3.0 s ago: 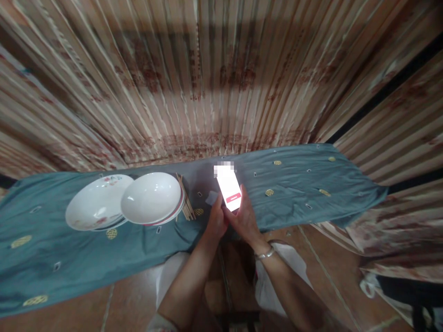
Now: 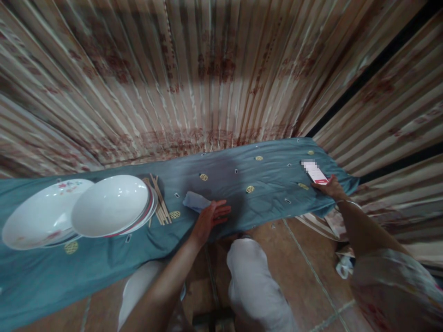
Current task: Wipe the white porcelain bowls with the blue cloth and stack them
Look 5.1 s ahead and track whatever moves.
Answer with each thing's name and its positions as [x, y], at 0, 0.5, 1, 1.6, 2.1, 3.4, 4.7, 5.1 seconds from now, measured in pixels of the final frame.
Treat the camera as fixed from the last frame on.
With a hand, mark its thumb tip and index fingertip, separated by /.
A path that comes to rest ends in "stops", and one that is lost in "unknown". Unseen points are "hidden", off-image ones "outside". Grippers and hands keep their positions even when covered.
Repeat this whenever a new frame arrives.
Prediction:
blue cloth: [197, 201] [197, 201] [197, 201] [187, 204] [177, 227] [177, 227] [220, 181] [201, 194]
white porcelain bowl with blue flower: [110, 206] [110, 206] [110, 206] [110, 206] [110, 206] [115, 199] [186, 194] [195, 194]
left hand: [215, 200]/[227, 203] [216, 201]/[227, 203] [224, 211]/[224, 211] [189, 214]/[193, 214] [157, 235]/[163, 219] unknown

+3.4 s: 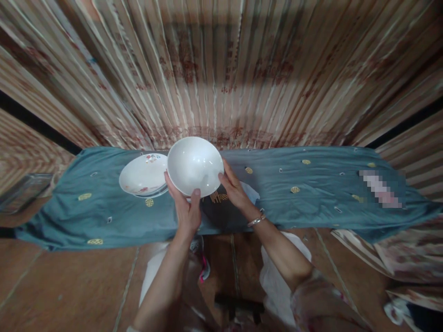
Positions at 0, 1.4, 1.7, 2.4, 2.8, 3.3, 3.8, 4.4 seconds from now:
blue cloth: [250, 194] [271, 172] [252, 180] [248, 193] [245, 177] [249, 173] [250, 186] [248, 184]
white porcelain bowl with blue flower: [195, 167] [241, 177] [247, 179] [250, 182] stops
right hand: [219, 173]/[217, 156] [272, 175]/[269, 169] [255, 189]/[250, 182] [246, 196]/[237, 187] [245, 191]/[239, 177] [253, 187]/[246, 178] [252, 194]/[249, 196] [247, 191]/[240, 176]

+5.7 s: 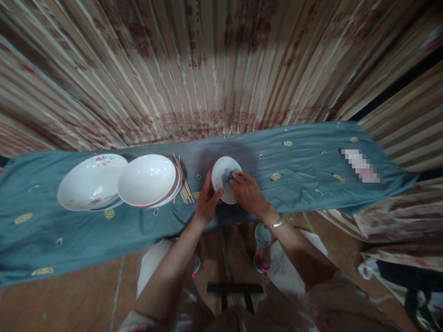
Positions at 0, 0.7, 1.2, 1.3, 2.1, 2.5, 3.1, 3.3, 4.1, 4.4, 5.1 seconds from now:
blue cloth: [228, 176] [227, 196] [220, 182] [219, 175] [228, 166] [234, 166] [239, 172] [238, 179] [240, 208] [237, 204] [222, 178]
right hand: [235, 187]/[228, 181] [226, 193]/[215, 192] [225, 187]/[214, 173] [225, 187]/[215, 168] [234, 180]/[227, 161] [239, 181]/[231, 166] [243, 184]/[237, 180] [243, 187]/[240, 188] [237, 197]/[227, 201] [231, 194]/[222, 195] [226, 184]/[217, 171]

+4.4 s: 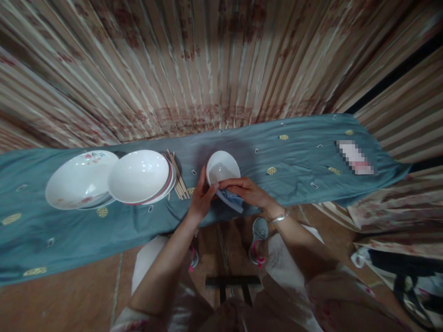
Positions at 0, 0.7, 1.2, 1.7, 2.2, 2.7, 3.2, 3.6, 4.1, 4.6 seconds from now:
blue cloth: [232, 199] [216, 173] [219, 162] [223, 161] [227, 175] [227, 187] [231, 195] [226, 191] [217, 173] [223, 175]
right hand: [226, 189]/[217, 191] [220, 179]/[211, 166] [221, 177]/[216, 157] [229, 178]/[221, 165] [232, 183]/[227, 186] [229, 185]/[226, 190] [225, 187]/[218, 191] [221, 186]/[210, 182] [222, 184]/[211, 172] [228, 184]/[220, 182]

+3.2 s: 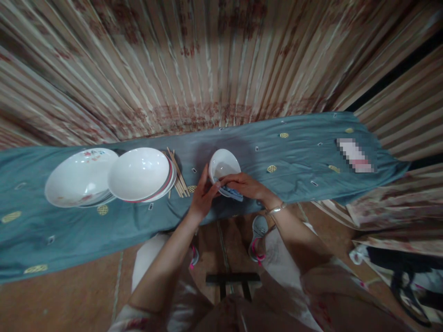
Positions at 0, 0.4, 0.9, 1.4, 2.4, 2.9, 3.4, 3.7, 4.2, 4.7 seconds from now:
blue cloth: [231, 193] [226, 189] [218, 171] [223, 173] [226, 184] [230, 171] [237, 164] [237, 162] [231, 161] [254, 139]
left hand: [223, 182]/[207, 164] [222, 182]/[207, 165] [222, 182]/[207, 164] [222, 182]/[207, 164] [223, 184]/[210, 164] [230, 191]/[214, 165] [219, 181]/[207, 163] [223, 172]/[221, 157] [221, 167]/[220, 168] [221, 166]/[221, 168]
right hand: [226, 185]/[218, 189] [221, 184]/[211, 179] [222, 182]/[211, 170] [228, 182]/[221, 180] [222, 179]/[215, 174] [221, 180]/[217, 176] [231, 172]/[230, 168] [230, 172]/[231, 166] [225, 172]/[226, 164] [253, 138]/[249, 133]

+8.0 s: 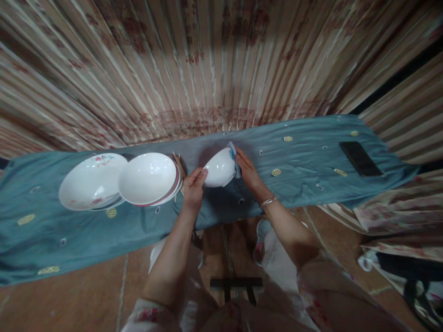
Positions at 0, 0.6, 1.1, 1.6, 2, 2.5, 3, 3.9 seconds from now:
blue cloth: [235, 159] [239, 157] [232, 157] [227, 155] [234, 162] [239, 163] [241, 153] [222, 155]
left hand: [206, 169]/[208, 175] [210, 170]/[213, 169] [203, 169]/[204, 157] [209, 164]/[206, 170] [208, 165]/[204, 171] [208, 167]/[208, 171] [213, 170]/[212, 163] [213, 169]/[213, 169]
right hand: [234, 155]/[227, 147] [240, 153]/[234, 146] [235, 158]/[230, 143] [231, 163]/[223, 146] [235, 157]/[228, 150] [240, 156]/[231, 150] [242, 152]/[236, 143] [225, 170]/[217, 150]

